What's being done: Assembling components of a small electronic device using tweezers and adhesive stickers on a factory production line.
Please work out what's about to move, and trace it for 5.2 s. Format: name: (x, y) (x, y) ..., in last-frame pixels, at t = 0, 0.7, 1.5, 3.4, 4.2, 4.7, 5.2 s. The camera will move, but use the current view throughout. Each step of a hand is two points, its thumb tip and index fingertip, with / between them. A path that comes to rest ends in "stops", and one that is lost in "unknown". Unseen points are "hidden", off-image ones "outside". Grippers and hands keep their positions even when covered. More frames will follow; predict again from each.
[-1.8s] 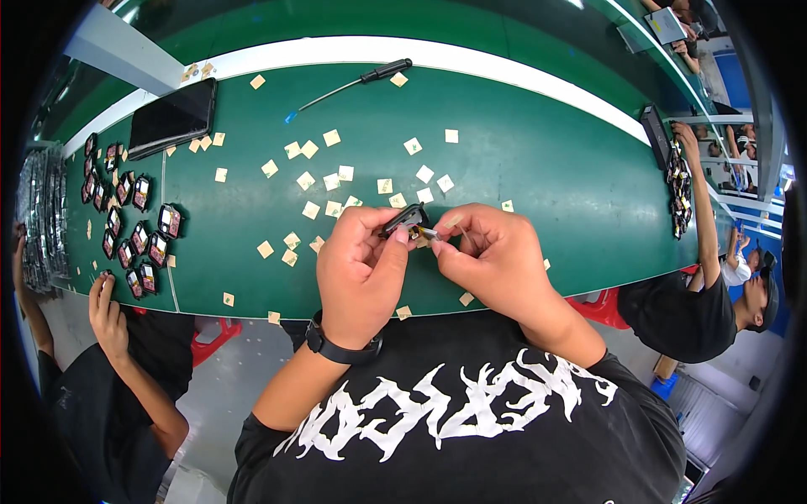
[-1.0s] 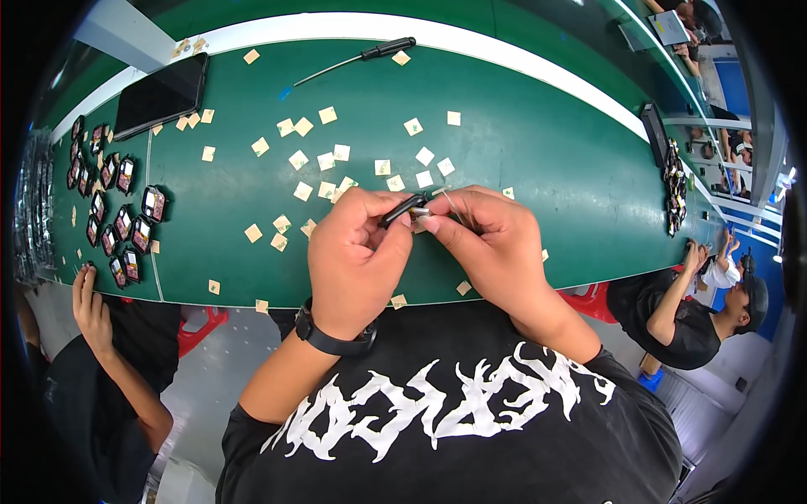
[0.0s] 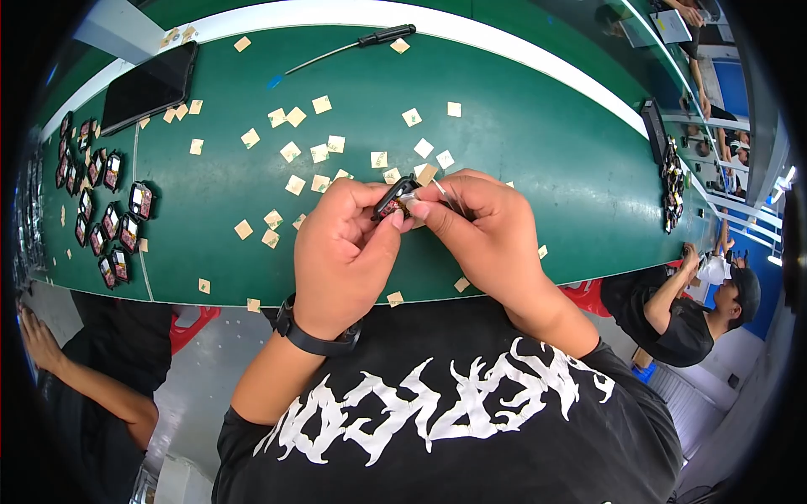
metal tweezers: (448, 198) (442, 158) (503, 234) hidden hidden hidden (525, 238)
small black electronic device: (395, 199) (391, 205) (423, 261) hidden hidden hidden hidden
small black electronic device: hidden hidden hidden hidden hidden (622, 191) (471, 205)
left hand: (399, 214)/(395, 197) (394, 220)/(394, 202) (404, 283)/(415, 221) (126, 129)/(174, 91) (458, 5)/(516, 40) (496, 178)/(512, 178) (464, 203)/(464, 183)
right hand: (421, 208)/(417, 203) (407, 200)/(422, 197) (457, 249)/(452, 246) (648, 201)/(659, 195) (658, 169)/(661, 172) (616, 208)/(625, 203) (516, 240)/(530, 220)

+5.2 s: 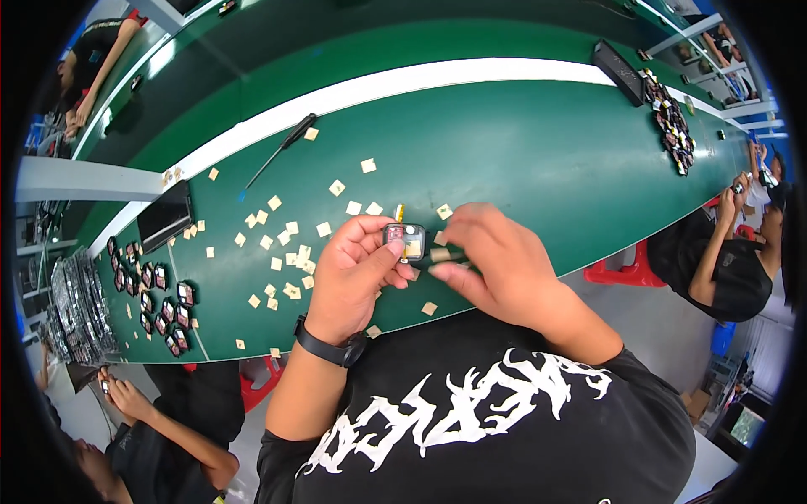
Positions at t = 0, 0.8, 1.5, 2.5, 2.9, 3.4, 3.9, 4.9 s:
metal tweezers: (451, 256) (411, 244) (414, 246) (419, 242) (421, 244) (421, 229) (420, 211) hidden
small black electronic device: (405, 241) (382, 237) (379, 243) (380, 246) (381, 247) (377, 248) (376, 247) (365, 238)
left hand: (394, 243)/(395, 224) (378, 243)/(376, 228) (372, 249)/(376, 225) (379, 248)/(379, 233) (383, 249)/(381, 240) (383, 255)/(382, 240) (376, 254)/(373, 233) (362, 254)/(356, 225)
right hand: (441, 261)/(453, 237) (422, 253)/(429, 254) (410, 255)/(421, 261) (403, 246)/(409, 246) (403, 249)/(407, 244) (394, 249)/(393, 245) (391, 246)/(399, 235) (664, 158)/(670, 151)

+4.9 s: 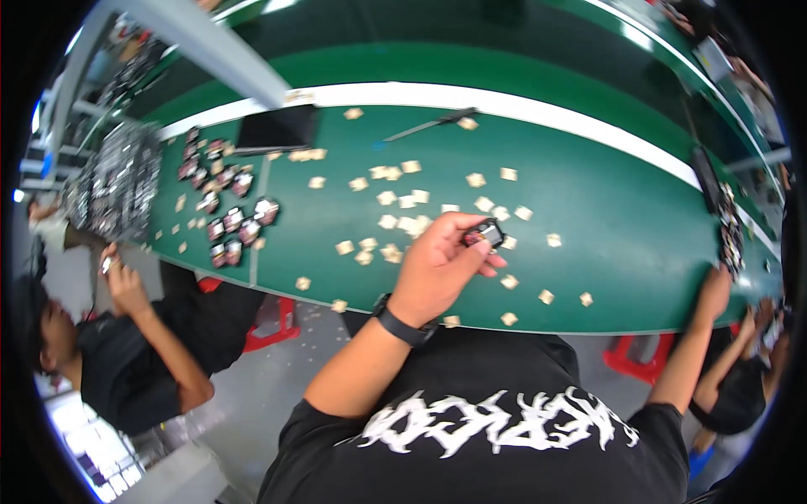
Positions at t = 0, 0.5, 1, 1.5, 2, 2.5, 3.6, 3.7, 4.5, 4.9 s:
metal tweezers: hidden hidden hidden hidden hidden hidden (543, 273) (541, 272) (553, 288) (544, 285)
small black electronic device: (485, 234) (216, 253) hidden hidden hidden hidden hidden hidden hidden hidden
small black electronic device: hidden hidden hidden hidden hidden (666, 262) (516, 259) (515, 261) (518, 270) (515, 268)
left hand: (478, 247)/(482, 220) (218, 247)/(214, 244) (194, 230)/(189, 235) (186, 236)/(181, 242) (192, 237)/(188, 240) (482, 252)/(483, 229) (518, 273)/(527, 238) (515, 274)/(527, 242) (520, 283)/(529, 228) (512, 280)/(528, 246)
right hand: (715, 269)/(722, 264) (723, 265)/(727, 265) (723, 263)/(726, 257) (718, 262)/(719, 256) (720, 267)/(722, 262) (669, 287)/(675, 280) (553, 286)/(559, 281) (549, 284)/(555, 279) (542, 292)/(544, 264) (543, 288)/(538, 272)

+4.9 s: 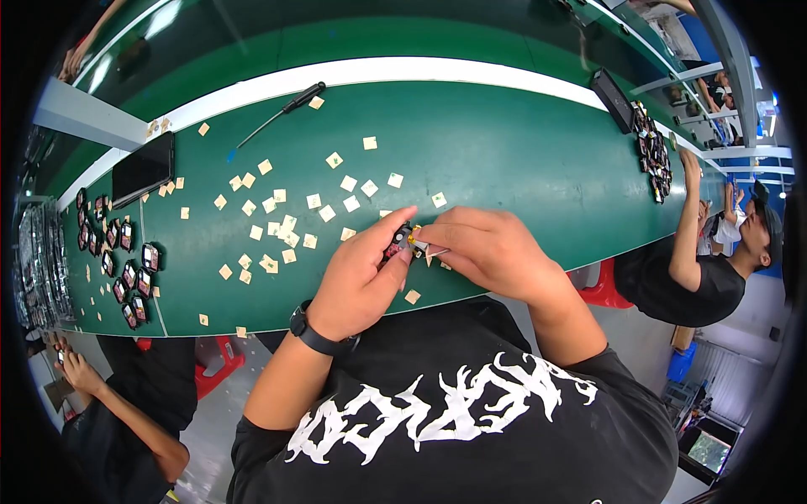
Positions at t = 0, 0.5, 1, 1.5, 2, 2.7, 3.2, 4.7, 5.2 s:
metal tweezers: (439, 252) (446, 245) (448, 241) (450, 237) (449, 243) hidden hidden hidden hidden
small black electronic device: (402, 241) (395, 240) (396, 241) (397, 238) (393, 242) (396, 242) (394, 244) (233, 260) (122, 305)
left hand: (403, 255)/(412, 213) (399, 251)/(409, 214) (403, 256)/(410, 212) (405, 251)/(412, 209) (402, 250)/(415, 213) (401, 257)/(411, 211) (394, 256)/(402, 209) (253, 260)/(235, 236) (121, 309)/(118, 310)
right hand: (439, 254)/(426, 239) (427, 249)/(425, 237) (420, 246)/(420, 239) (430, 244)/(431, 242) (421, 245)/(422, 241) (412, 237)/(420, 234) (399, 238)/(413, 225) (636, 151)/(639, 150) (597, 202)/(600, 193)

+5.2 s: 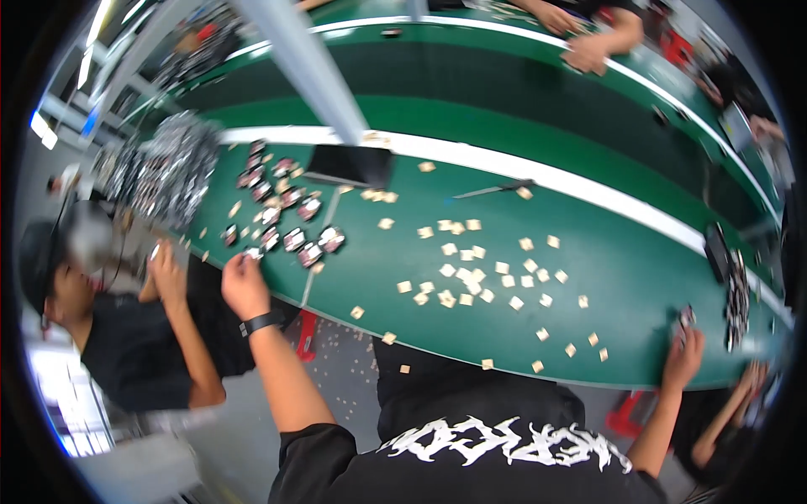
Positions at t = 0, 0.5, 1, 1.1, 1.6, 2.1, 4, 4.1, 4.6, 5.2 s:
metal tweezers: hidden (544, 369) (546, 336) (545, 339) (519, 325) (518, 320) (536, 313) (535, 313) (545, 309) (528, 307)
small black electronic device: (252, 256) (277, 261) (277, 261) (277, 261) (277, 261) (277, 261) hidden hidden hidden hidden
small black electronic device: (685, 320) (531, 321) (498, 310) (499, 311) (506, 314) (504, 310) (504, 305) (503, 305) (504, 309) (500, 311)
left hand: (248, 257)/(242, 257) (458, 302)/(464, 271) (497, 320)/(507, 290) (498, 320)/(506, 291) (501, 319)/(513, 295) (493, 310)/(507, 290) (499, 314)/(511, 288) (499, 314)/(511, 287) (496, 317)/(509, 291) (494, 319)/(508, 294)
right hand: (680, 335)/(685, 327) (559, 347)/(552, 333) (532, 339)/(551, 346) (533, 338)/(552, 351) (529, 340)/(531, 333) (522, 329)/(523, 322) (519, 312)/(517, 309) (519, 311)/(519, 306) (514, 308)/(519, 311) (506, 310)/(515, 305)

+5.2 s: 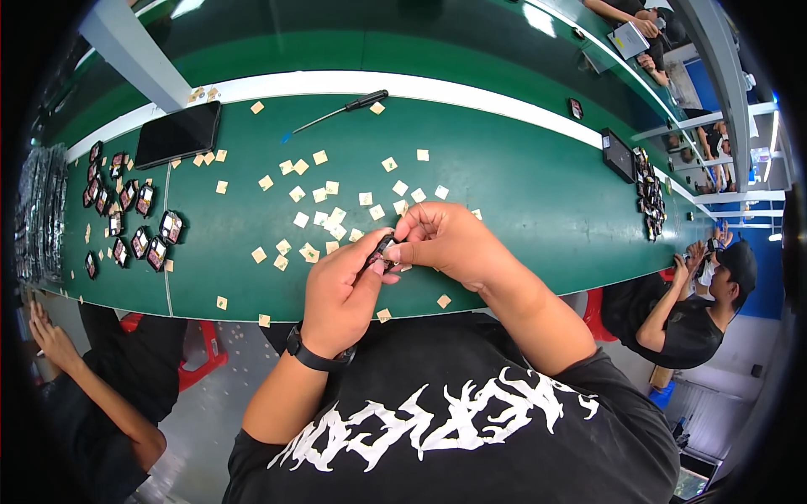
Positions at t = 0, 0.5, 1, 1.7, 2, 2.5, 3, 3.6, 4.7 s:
metal tweezers: (415, 240) (396, 242) (394, 244) (417, 244) (465, 235) (539, 221) (606, 208) hidden (450, 321)
small black electronic device: (383, 252) (382, 237) (371, 226) (356, 221) (359, 221) (372, 228) (282, 256) (143, 299) (141, 287)
left hand: (378, 263)/(387, 230) (368, 253)/(367, 217) (367, 258)/(360, 222) (356, 245)/(353, 222) (354, 243)/(351, 231) (331, 240)/(331, 227) (263, 262)/(245, 236) (156, 295)/(141, 290) (414, 279)/(419, 238)
right hand: (390, 249)/(399, 241) (396, 247)/(390, 227) (383, 245)/(377, 230) (396, 248)/(389, 230) (447, 233)/(443, 228) (534, 219)/(535, 214) (617, 203)/(621, 198) (637, 177)/(640, 177) (460, 297)/(446, 285)

